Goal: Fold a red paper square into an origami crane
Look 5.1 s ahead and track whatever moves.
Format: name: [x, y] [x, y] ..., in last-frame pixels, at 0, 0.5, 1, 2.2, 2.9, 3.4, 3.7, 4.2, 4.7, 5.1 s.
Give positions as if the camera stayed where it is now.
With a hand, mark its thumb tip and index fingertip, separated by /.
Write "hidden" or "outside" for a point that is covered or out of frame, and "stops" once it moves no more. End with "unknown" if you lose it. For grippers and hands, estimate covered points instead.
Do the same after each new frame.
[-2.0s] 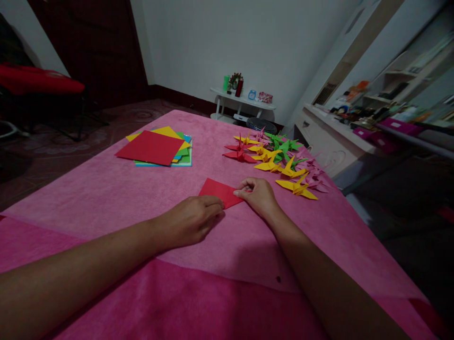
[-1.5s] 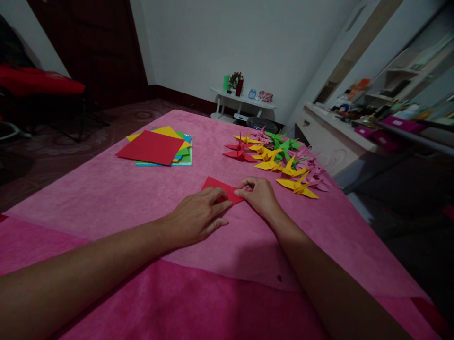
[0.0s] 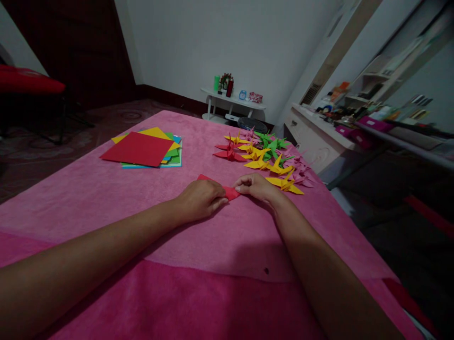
folded red origami paper: [219, 188] [221, 189] [219, 189] [214, 191] [203, 169] [206, 174] [208, 185] [211, 188] stops
left hand: [227, 201]/[220, 204] [227, 201]/[234, 198] [228, 201]/[238, 195] [218, 216]/[224, 213] [204, 180]/[204, 178] [200, 176]/[196, 185] [193, 176]/[191, 169] [201, 195]/[201, 193] stops
right hand: [237, 190]/[234, 191] [240, 185]/[239, 187] [244, 194]/[242, 187] [223, 193]/[231, 191] [215, 178]/[222, 176] [215, 182]/[217, 172] [217, 192]/[218, 184] [221, 196]/[223, 194] [224, 198]/[225, 196] [226, 194]/[226, 195]

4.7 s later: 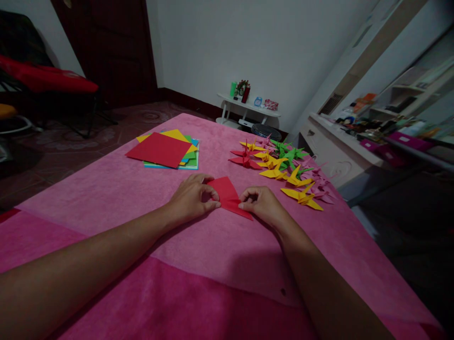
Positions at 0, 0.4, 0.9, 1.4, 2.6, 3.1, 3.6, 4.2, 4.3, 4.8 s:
left hand: [218, 202]/[216, 200] [219, 201]/[216, 201] [219, 201]/[216, 202] [219, 202]/[223, 201] [231, 207]/[231, 196] [238, 209]/[233, 197] [238, 208]/[234, 198] [234, 210]/[232, 196] [231, 209]/[232, 196] [212, 200]/[230, 193]
right hand: [239, 206]/[240, 204] [241, 202]/[241, 203] [242, 199]/[242, 204] [243, 201]/[241, 203] [244, 203]/[244, 198] [256, 214]/[251, 212] [256, 212]/[237, 213] [262, 218]/[246, 222] [264, 220]/[248, 224] [259, 209]/[254, 210]

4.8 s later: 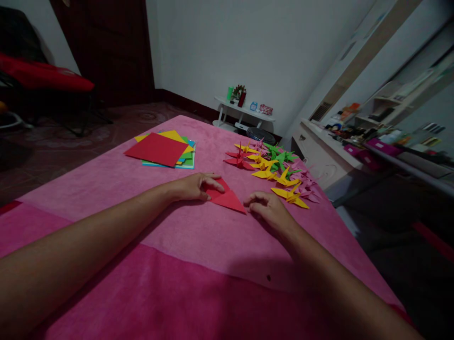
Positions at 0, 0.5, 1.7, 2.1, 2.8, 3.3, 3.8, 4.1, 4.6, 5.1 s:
folded red origami paper: [225, 196] [222, 194] [227, 191] [223, 188] [217, 195] stops
left hand: [206, 198]/[223, 192] [217, 209]/[228, 184] [223, 189]/[214, 176] [221, 187]/[215, 176] [211, 207]/[216, 209] [208, 212]/[214, 211] unknown
right hand: [249, 206]/[245, 207] [233, 195]/[236, 189] [246, 196]/[245, 184] [242, 200]/[226, 190] [235, 204]/[227, 204] [227, 196]/[228, 196] stops

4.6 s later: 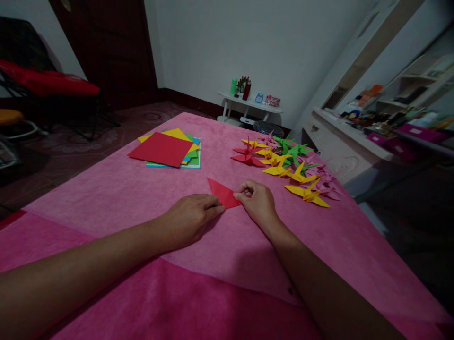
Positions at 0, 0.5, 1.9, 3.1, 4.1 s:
folded red origami paper: [223, 195] [225, 193] [233, 193] [229, 194] [228, 193]
left hand: [218, 216]/[225, 213] [230, 211]/[226, 212] [234, 205]/[244, 201] [221, 218]/[234, 211] unknown
right hand: [236, 194]/[238, 195] [236, 195]/[239, 195] [255, 201]/[248, 195] [220, 245]/[235, 204] [239, 197]/[249, 200]

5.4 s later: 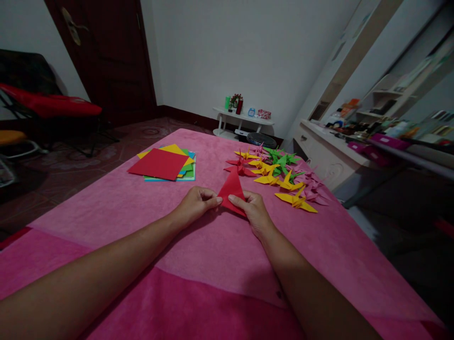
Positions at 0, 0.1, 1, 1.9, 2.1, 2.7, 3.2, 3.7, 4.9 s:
folded red origami paper: [233, 194] [233, 195] [233, 221] [222, 205] [222, 187] [231, 193] [231, 198] [227, 198] [225, 203]
left hand: [225, 200]/[217, 211] [225, 200]/[216, 212] [226, 206]/[214, 215] [213, 191]/[201, 201] [209, 182]/[199, 192] [223, 201]/[213, 209] [224, 201]/[210, 214] [220, 191]/[211, 204] [219, 192]/[209, 204]
right hand: [229, 197]/[227, 198] [229, 199]/[227, 196] [231, 198]/[225, 199] [247, 193]/[256, 201] [245, 179]/[240, 190] [228, 194]/[228, 195] [227, 197]/[229, 200] [230, 191]/[228, 199] [224, 201]/[226, 195]

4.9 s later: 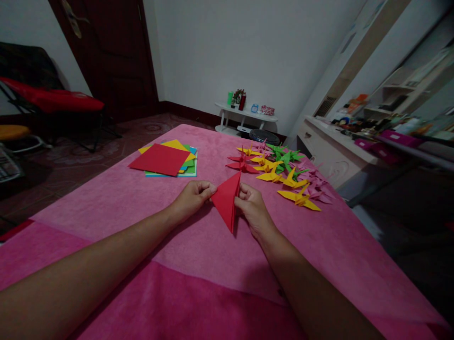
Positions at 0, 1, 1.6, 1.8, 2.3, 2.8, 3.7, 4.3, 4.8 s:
folded red origami paper: [227, 199] [232, 198] [232, 197] [235, 201] [237, 203] [236, 200] [230, 201] [231, 202] [225, 188]
left hand: [221, 188]/[210, 200] [223, 206]/[228, 200] [222, 205]/[229, 203] [226, 206]/[230, 206] [230, 210]/[230, 209] [227, 207]/[229, 205] [221, 204]/[224, 206] [217, 203]/[221, 206] [224, 199]/[218, 203]

